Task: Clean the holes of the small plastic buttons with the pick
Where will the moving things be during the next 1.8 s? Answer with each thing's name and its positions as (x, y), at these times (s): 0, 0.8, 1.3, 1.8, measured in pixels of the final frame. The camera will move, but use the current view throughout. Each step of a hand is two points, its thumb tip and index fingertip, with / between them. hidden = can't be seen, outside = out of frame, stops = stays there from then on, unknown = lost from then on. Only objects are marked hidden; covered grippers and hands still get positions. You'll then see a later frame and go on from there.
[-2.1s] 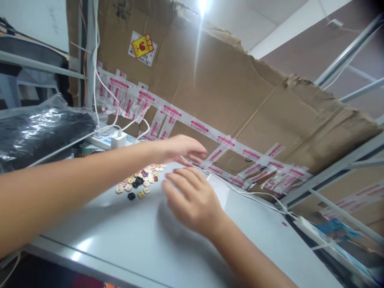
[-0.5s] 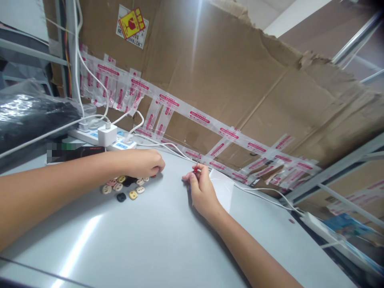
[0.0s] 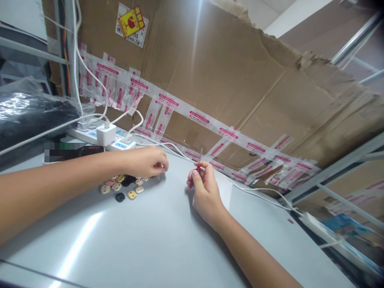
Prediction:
red-handled metal pick: (199, 166) (185, 170) (183, 171) (182, 173)
left hand: (163, 170)/(166, 175) (176, 169)/(177, 163) (176, 166)/(178, 161) (177, 168)/(178, 164)
right hand: (195, 171)/(194, 167) (186, 177)/(186, 186) (186, 177)/(184, 186) (185, 179)/(181, 184)

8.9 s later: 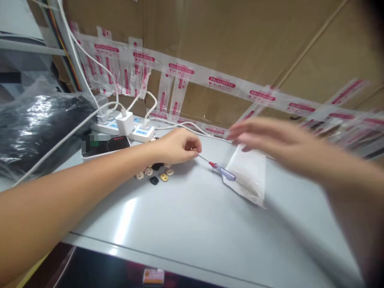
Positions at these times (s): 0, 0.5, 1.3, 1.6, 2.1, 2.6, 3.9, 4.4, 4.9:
red-handled metal pick: (215, 166) (207, 155) (214, 154) (216, 152) (214, 151) (216, 149) (220, 153) (217, 159) (217, 159)
small yellow button: (195, 150) (198, 147) (208, 143) (209, 143) (208, 144) (208, 141) (214, 146) (212, 153) (209, 151)
left hand: (195, 156)/(199, 156) (201, 153)/(203, 149) (212, 149)/(211, 146) (213, 148)/(209, 147) (213, 147)/(209, 149) (214, 144)/(211, 148) (218, 151)/(215, 154) (209, 156)/(204, 164) (210, 155)/(208, 159)
right hand: (225, 151)/(224, 147) (210, 160)/(209, 170) (219, 161)/(214, 169) (222, 161)/(214, 164) (232, 167)/(219, 160) (228, 161)/(219, 158) (225, 161)/(228, 172) (226, 169)/(225, 177) (226, 168)/(226, 177)

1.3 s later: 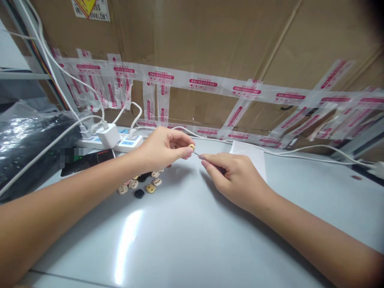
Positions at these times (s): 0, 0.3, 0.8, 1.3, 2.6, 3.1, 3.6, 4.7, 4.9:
red-handled metal pick: (200, 158) (202, 155) (201, 154) (203, 151) (206, 155) (204, 162) (205, 162) (209, 162) (221, 157)
small yellow button: (191, 146) (192, 146) (192, 147) (192, 144) (198, 149) (197, 156) (195, 155) (196, 153) (197, 152)
left hand: (195, 152)/(195, 149) (197, 150)/(193, 150) (198, 150)/(193, 153) (198, 147)/(195, 151) (202, 153)/(200, 157) (194, 160)/(191, 169) (196, 159)/(196, 163) (197, 156)/(195, 162) (202, 155)/(201, 161)
right hand: (206, 164)/(203, 173) (210, 164)/(203, 168) (222, 170)/(209, 163) (216, 163)/(208, 161) (213, 164)/(217, 175) (216, 172)/(216, 181) (216, 171)/(218, 181) (216, 168)/(226, 183) (210, 162)/(207, 167)

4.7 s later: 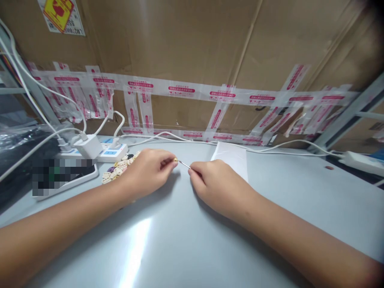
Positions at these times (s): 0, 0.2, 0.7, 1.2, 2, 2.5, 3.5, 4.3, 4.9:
red-handled metal pick: (187, 166) (198, 161) (200, 158) (197, 156) (182, 161) (183, 164) (182, 164) (182, 174) (183, 168)
left hand: (176, 162)/(176, 168) (179, 161)/(181, 166) (184, 169)/(189, 165) (181, 161)/(184, 159) (175, 154)/(177, 155) (172, 161)/(170, 173) (179, 163)/(179, 167) (179, 169)/(177, 172) (179, 160)/(177, 164)
right hand: (195, 172)/(204, 186) (187, 166)/(186, 172) (186, 167)/(190, 174) (186, 160)/(191, 173) (182, 166)/(185, 184) (184, 169)/(187, 191) (183, 169)/(192, 190) (185, 177)/(198, 199) (185, 172)/(199, 195)

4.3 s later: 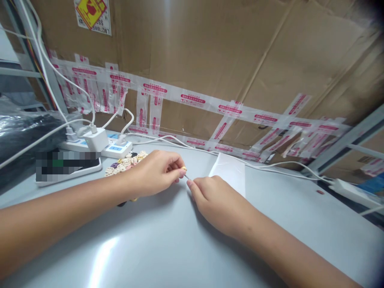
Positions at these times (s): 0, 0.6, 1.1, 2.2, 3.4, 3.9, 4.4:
red-handled metal pick: (188, 178) (189, 173) (190, 176) (191, 171) (212, 160) (205, 172) (202, 173)
tiny pale plastic fragment: hidden hidden hidden hidden (195, 162) (188, 174) (185, 175)
left hand: (185, 173)/(183, 176) (188, 165)/(184, 169) (189, 172)/(184, 176) (189, 168)/(187, 173) (181, 168)/(178, 173) (186, 174)/(185, 178) (182, 179)/(182, 183)
right hand: (190, 182)/(201, 205) (191, 177)/(202, 201) (192, 179)/(203, 203) (192, 175)/(202, 196) (192, 172)/(196, 177) (188, 174)/(191, 180) (183, 175)/(189, 180)

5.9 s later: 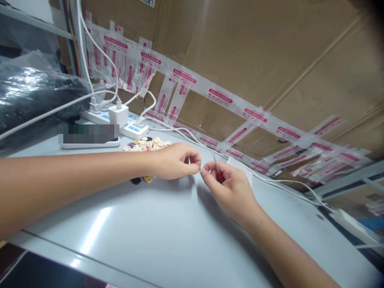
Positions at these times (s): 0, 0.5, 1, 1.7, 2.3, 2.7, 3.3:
red-handled metal pick: (218, 173) (219, 172) (224, 170) (228, 170) stops
small yellow button: (200, 170) (190, 173) (180, 176) stops
tiny pale plastic fragment: hidden (203, 168) (206, 167) (208, 167) (207, 165) (207, 162) (205, 165)
left hand: (197, 171)/(195, 173) (199, 172)/(199, 172) (206, 170)/(199, 173) (207, 170)/(200, 175) (208, 165)/(203, 170) (207, 165)/(203, 165) (200, 167)/(201, 167)
right hand: (202, 173)/(204, 179) (201, 171)/(203, 176) (203, 167)/(205, 174) (205, 168)/(209, 175) (206, 163)/(210, 171) stops

